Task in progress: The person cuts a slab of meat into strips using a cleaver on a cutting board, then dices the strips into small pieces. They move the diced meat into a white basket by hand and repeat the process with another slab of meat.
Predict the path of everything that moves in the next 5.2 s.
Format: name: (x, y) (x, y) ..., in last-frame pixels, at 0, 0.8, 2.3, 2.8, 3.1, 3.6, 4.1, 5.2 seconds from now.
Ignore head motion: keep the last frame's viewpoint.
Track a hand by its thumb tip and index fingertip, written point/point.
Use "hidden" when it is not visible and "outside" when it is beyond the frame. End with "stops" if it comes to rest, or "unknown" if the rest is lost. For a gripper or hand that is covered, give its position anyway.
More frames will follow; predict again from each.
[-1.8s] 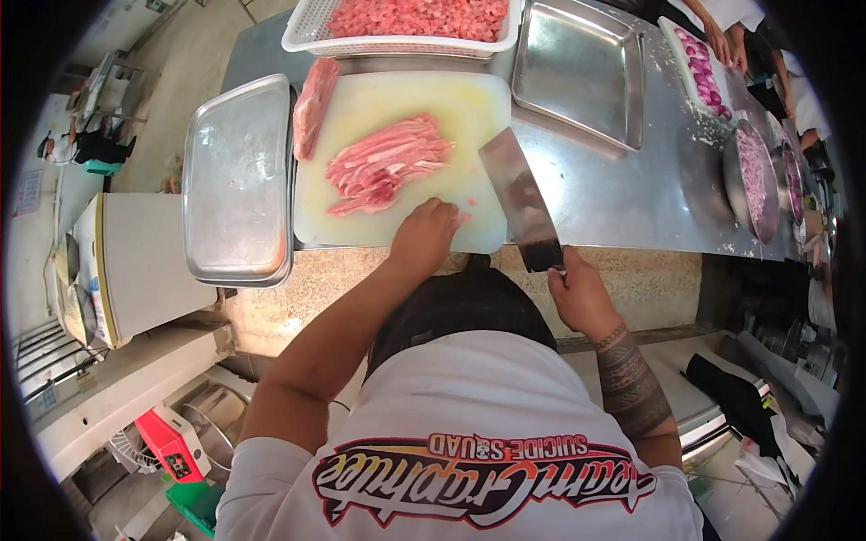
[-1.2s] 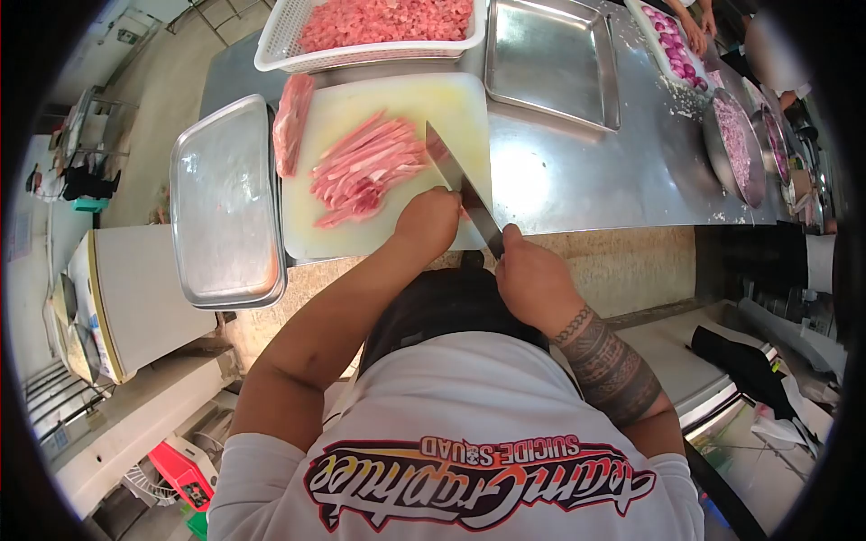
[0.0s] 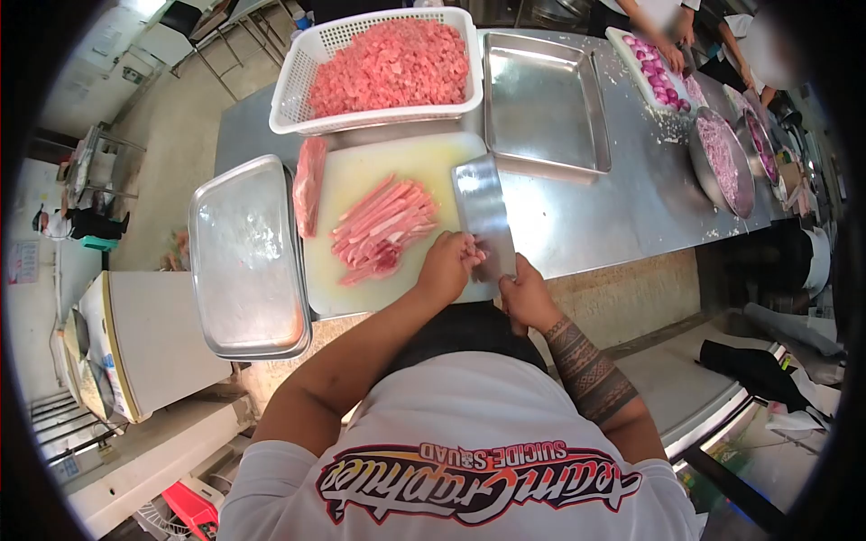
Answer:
steel cleaver: (484, 223) (516, 131) (451, 208) (454, 201) (433, 190) (421, 181) (422, 194) (426, 193)
bunch of cut raw meat: (383, 229) (383, 229) (374, 221) (367, 220) stops
left hand: (476, 258)/(472, 242) (455, 125)/(458, 89) (432, 227)/(394, 177) (418, 204)/(410, 190) (415, 204)/(411, 191) (413, 203)/(409, 191) (407, 205)/(405, 191) (395, 203)/(392, 193)
right hand: (501, 277)/(499, 266) (524, 190)/(521, 180) (487, 281)/(491, 260) (498, 268)/(505, 258) (480, 252)/(483, 243) (464, 243)/(468, 232) (469, 257)/(471, 246) (464, 258)/(470, 244)

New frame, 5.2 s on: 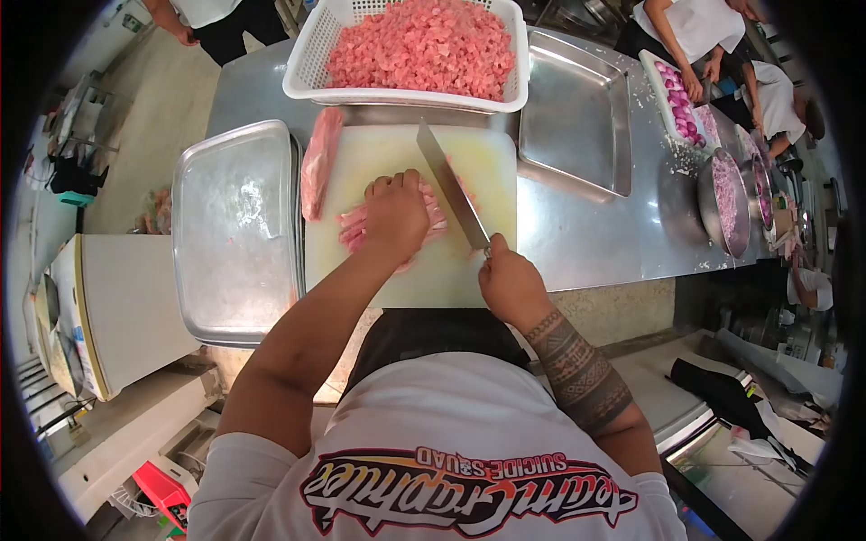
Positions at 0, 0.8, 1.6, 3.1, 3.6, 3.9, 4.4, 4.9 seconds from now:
steel cleaver: (455, 191) (446, 199) (417, 180) (426, 210) (418, 202) (398, 181) (442, 202) (446, 201)
bunch of cut raw meat: (391, 220) (385, 220) (377, 226) (382, 232) (380, 233) (382, 231) (389, 224) (406, 208)
left hand: (418, 196)/(416, 184) (420, 203)/(416, 187) (412, 202)/(410, 186) (403, 206)/(402, 196) (402, 207)/(400, 197) (406, 211)/(399, 197) (413, 244)/(390, 187) (429, 217)/(406, 176)
right hand: (487, 266)/(493, 251) (492, 287)/(497, 260) (451, 253)/(458, 238) (468, 301)/(472, 275) (457, 290)/(463, 264) (432, 266)/(439, 246) (476, 277)/(483, 265) (481, 273)/(488, 260)

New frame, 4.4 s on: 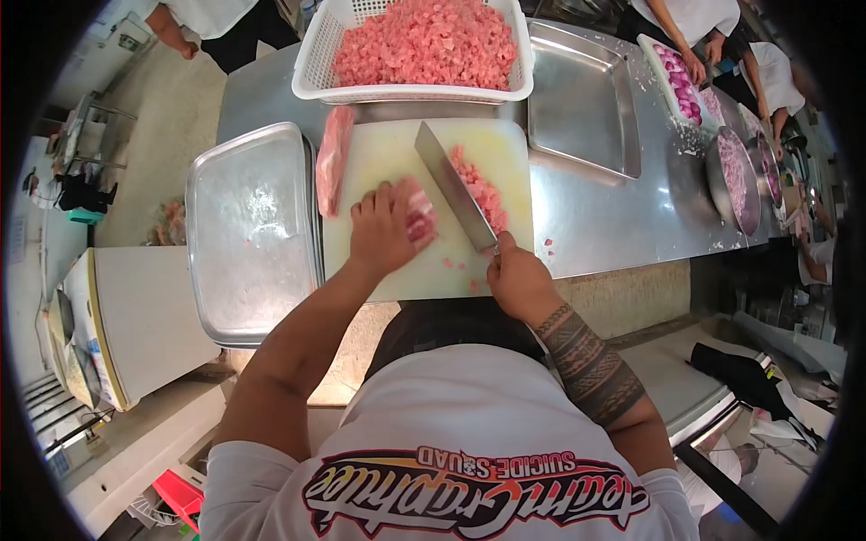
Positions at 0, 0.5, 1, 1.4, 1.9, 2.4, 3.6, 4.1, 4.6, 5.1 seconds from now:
steel cleaver: (457, 191) (461, 189) (461, 191) (449, 179) (429, 168) (447, 194) (447, 187) (443, 203) (423, 183) (413, 179)
bunch of cut raw meat: (406, 216) (422, 199) (419, 203) (418, 206) (415, 205) (417, 209) (411, 215) (420, 213) stops
left hand: (430, 235)/(405, 179) (446, 207)/(420, 167) (426, 185)/(422, 171) (424, 184)/(419, 173) (420, 186)/(417, 173) (418, 191)/(416, 176) (395, 162)/(396, 154) (408, 197)/(406, 183) stops
right hand: (496, 264)/(502, 252) (500, 259)/(506, 246) (514, 272)/(517, 254) (498, 249)/(500, 231) (476, 235)/(481, 219) (498, 276)/(502, 256) (484, 259)/(493, 244) (500, 291)/(503, 272) (469, 253)/(474, 236) (458, 251)/(464, 231)

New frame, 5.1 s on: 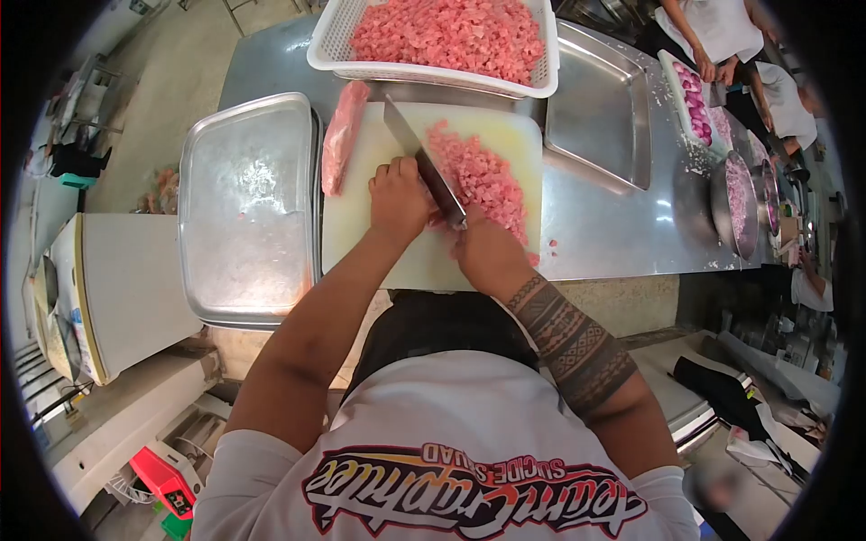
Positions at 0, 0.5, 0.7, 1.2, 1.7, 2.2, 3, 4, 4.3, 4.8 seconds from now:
steel cleaver: (426, 165) (436, 194) (418, 166) (409, 159) (427, 197) (425, 169) (419, 179) (392, 154) (404, 201) (399, 186)
bunch of cut raw meat: (426, 202) (422, 205) (420, 203) (417, 201) (412, 205) (406, 205) (403, 211) (404, 215) (402, 214) (396, 214)
left hand: (415, 182)/(412, 167) (412, 188)/(410, 173) (410, 189)/(407, 174) (414, 189)/(407, 174) (399, 190)/(398, 177) (397, 196)/(394, 181) (394, 200)/(397, 184) (398, 202)/(395, 189) (395, 203)/(394, 190) (387, 211)/(390, 197)
right hand: (466, 243)/(473, 223) (478, 277)/(483, 258) (458, 244)/(465, 229) (448, 236)/(456, 218) (471, 281)/(478, 260) (458, 242)/(467, 230) (452, 262)/(464, 245) (424, 236)/(433, 220) (433, 278)/(445, 258) (429, 269)/(439, 249)

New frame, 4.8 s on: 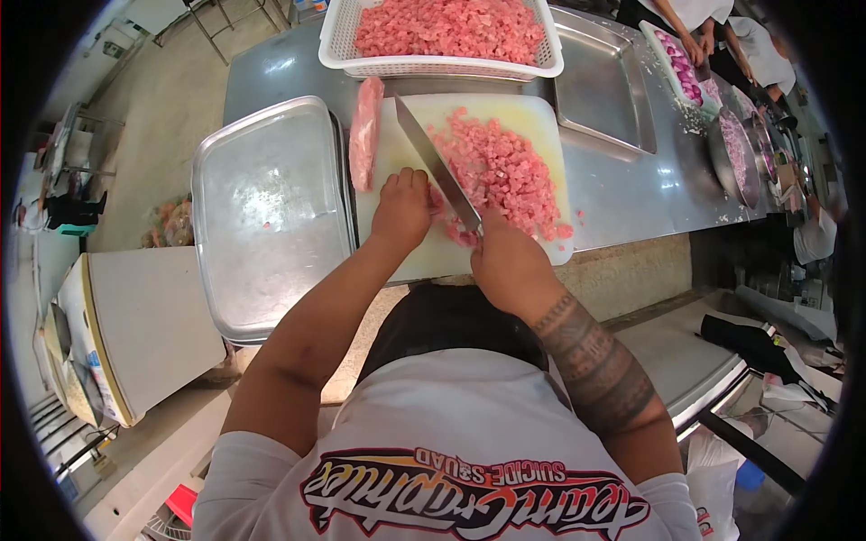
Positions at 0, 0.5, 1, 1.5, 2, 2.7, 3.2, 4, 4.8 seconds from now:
steel cleaver: (440, 169) (434, 153) (424, 145) (414, 148) (436, 188) (486, 158) (491, 191) (530, 162) (581, 190)
bunch of cut raw meat: (433, 202) (427, 202) (421, 204) (432, 212) (498, 183) (498, 183) (501, 165) (495, 194) (495, 186)
left hand: (422, 200)/(423, 186) (420, 204)/(421, 188) (416, 203)/(413, 198) (415, 211)/(421, 209) (419, 212)/(423, 211) (414, 222)/(415, 180) (520, 212)/(536, 163) (490, 168)/(465, 131) (558, 242)/(544, 189)
right hand: (481, 246)/(487, 226) (465, 233)/(477, 213) (457, 218)/(465, 203) (447, 228)/(458, 209) (465, 272)/(476, 258) (517, 239)/(529, 224) (584, 239)/(580, 224) (575, 224)/(574, 209) (605, 237)/(602, 240)

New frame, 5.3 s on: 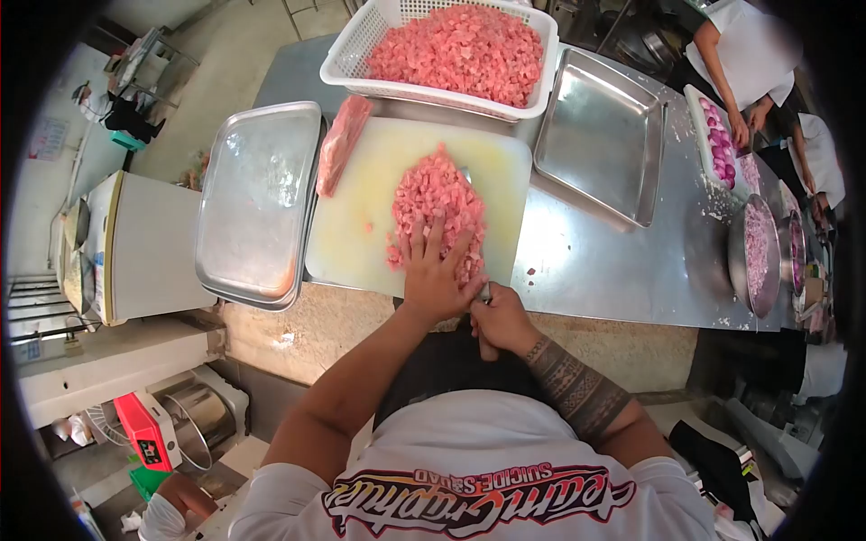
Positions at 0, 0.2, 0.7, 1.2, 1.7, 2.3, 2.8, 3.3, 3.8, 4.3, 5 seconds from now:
steel cleaver: (470, 237) (472, 237) (481, 151) (494, 162) (530, 220) (495, 219) (445, 243) (415, 182) (468, 118) (513, 278) (415, 171)
bunch of cut raw meat: (437, 214) (438, 216) (458, 122) (417, 188) (407, 215) (403, 236) (407, 238) (392, 189) (474, 14) hidden hidden
left hand: (484, 276)/(470, 228) (484, 275)/(474, 229) (500, 180)/(490, 116) (475, 17)/outside (450, 193)/(462, 160) (405, 227)/(419, 187) (426, 291)/(428, 226) (426, 236)/(418, 175) (486, 34)/outside (408, 201)/(406, 170) (419, 114)/(391, 63)
right hand: (472, 301)/(472, 305) (473, 304)/(474, 307) (483, 216)/(482, 221) (513, 236)/(513, 245) (548, 288)/(555, 294) (505, 290)/(507, 298) (432, 304)/(436, 306) (400, 268)/(403, 274) (480, 184)/(479, 195) (513, 343)/(514, 342) (408, 250)/(412, 244)

